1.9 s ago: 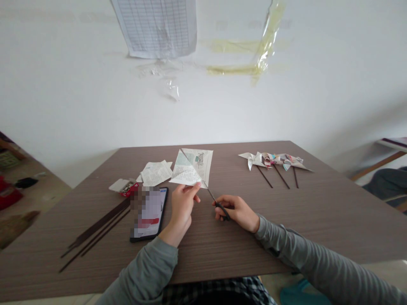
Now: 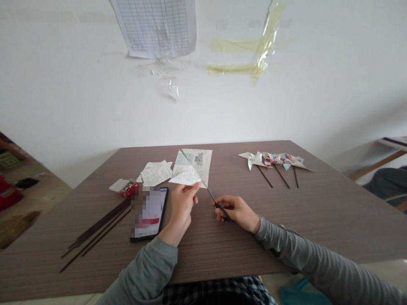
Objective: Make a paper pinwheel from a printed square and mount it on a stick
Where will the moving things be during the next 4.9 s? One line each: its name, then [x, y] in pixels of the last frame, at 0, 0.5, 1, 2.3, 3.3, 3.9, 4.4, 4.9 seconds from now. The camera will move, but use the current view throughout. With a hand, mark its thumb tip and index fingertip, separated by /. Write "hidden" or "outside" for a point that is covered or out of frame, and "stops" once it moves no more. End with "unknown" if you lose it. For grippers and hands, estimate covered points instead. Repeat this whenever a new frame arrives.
printed paper square with diagonal cuts: [193, 168] [195, 168] [195, 168] [198, 169] [201, 171] stops
left hand: [205, 179]/[196, 188] [207, 180]/[199, 187] [207, 181]/[198, 187] [209, 184]/[202, 190] [210, 186]/[204, 190] stops

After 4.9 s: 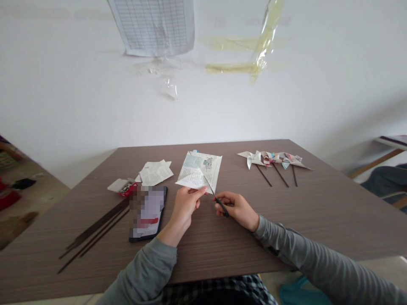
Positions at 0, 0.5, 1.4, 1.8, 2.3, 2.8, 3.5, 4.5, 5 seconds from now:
printed paper square with diagonal cuts: [201, 171] [202, 171] [205, 174] [204, 175] [203, 174] [210, 197] [212, 198] stops
black-handled scissors: [216, 197] [216, 197] [221, 199] [221, 202] [223, 206] [229, 198] [222, 194] [219, 195] [213, 193]
left hand: [209, 187]/[205, 190] [210, 188]/[205, 190] [198, 175]/[186, 180] [191, 180]/[185, 181] [190, 178]/[184, 181] [198, 193]/[195, 191] [201, 205]/[205, 200] [202, 206]/[206, 202] [200, 201]/[205, 198]
right hand: [207, 207]/[212, 203] [207, 206]/[212, 202] [214, 206]/[216, 204] [214, 212]/[217, 207] [215, 215]/[218, 211] [220, 202]/[221, 198] [225, 195]/[224, 198] [234, 196]/[227, 199] [226, 193]/[221, 196]

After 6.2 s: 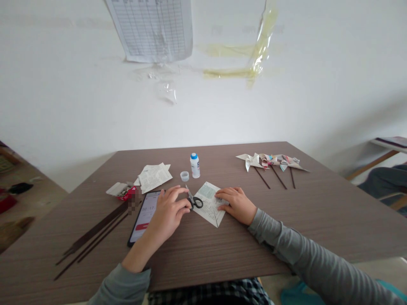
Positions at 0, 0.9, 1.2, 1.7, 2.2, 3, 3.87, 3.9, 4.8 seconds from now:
printed paper square with diagonal cuts: [211, 203] [211, 203] [211, 203] [211, 203] [211, 203] [206, 204] [203, 203] [203, 203] [209, 204]
black-handled scissors: [193, 198] [175, 180] stops
glue bottle with blue top: [195, 166] [195, 166] [195, 166] [195, 166] [195, 166] [195, 166] [194, 166] [194, 165] [219, 179]
left hand: [182, 207]/[189, 211] [168, 186]/[167, 190] [167, 186]/[167, 189] [190, 198]/[195, 192] [200, 209]/[204, 197] [196, 211]/[199, 198] [194, 210]/[198, 197] [194, 210]/[198, 198] [203, 213]/[203, 199]
right hand: [217, 206]/[212, 199] [217, 205]/[212, 199] [218, 206]/[212, 198] [217, 204]/[210, 201] [217, 203]/[209, 201] [210, 176]/[198, 170] [206, 174]/[189, 171] [207, 173]/[190, 170] [218, 184]/[219, 175]

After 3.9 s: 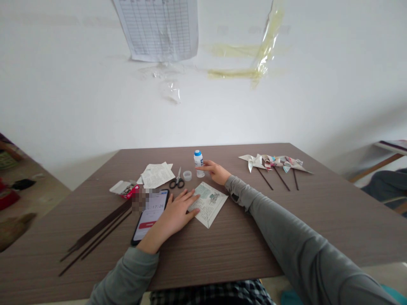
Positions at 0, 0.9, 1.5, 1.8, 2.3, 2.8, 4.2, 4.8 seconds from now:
printed paper square with diagonal cuts: [205, 202] [212, 203] [216, 205] stops
glue bottle with blue top: [199, 164] [228, 177] [223, 186] [220, 187] [219, 187] stops
left hand: [197, 209]/[201, 197] [206, 212]/[206, 198] [208, 214]/[209, 199] stops
right hand: [209, 173]/[193, 169] [221, 183]/[222, 174] [216, 187]/[220, 185] [213, 192]/[218, 189] [212, 199]/[217, 195] stops

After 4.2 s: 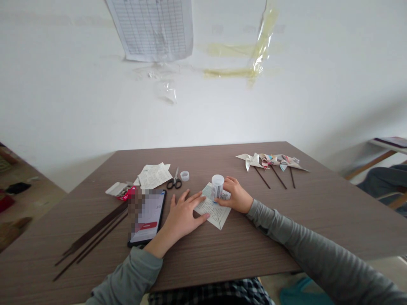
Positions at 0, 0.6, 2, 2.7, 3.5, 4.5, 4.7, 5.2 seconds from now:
printed paper square with diagonal cuts: [214, 205] [214, 205] [214, 205] [213, 205] [205, 203] [193, 201] stops
glue bottle with blue top: [217, 188] [215, 188] [231, 176] [228, 174] [227, 174] [192, 164] stops
left hand: [207, 215]/[208, 200] [207, 215]/[208, 200] [206, 214]/[207, 200] [204, 214]/[206, 199] [195, 213]/[198, 198] [182, 211]/[186, 197] stops
right hand: [212, 202]/[215, 197] [211, 202]/[214, 197] [230, 179]/[224, 167] [228, 177]/[220, 174] [225, 180]/[228, 169] [191, 171]/[191, 164] [191, 171]/[190, 163] [196, 170]/[195, 160]

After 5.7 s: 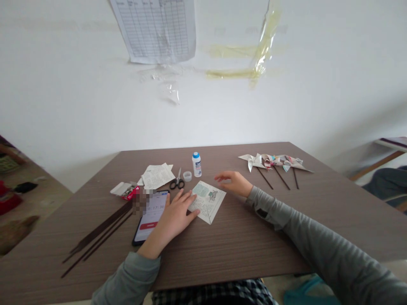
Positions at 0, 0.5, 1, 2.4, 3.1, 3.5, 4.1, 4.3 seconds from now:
left hand: [198, 210]/[198, 197] [206, 209]/[206, 197] [204, 209]/[207, 197] [205, 210]/[208, 198] [207, 211]/[212, 200] stops
right hand: [217, 186]/[212, 181] [222, 210]/[219, 208] [220, 217]/[217, 207] [218, 201]/[214, 198] [217, 202]/[219, 207] stops

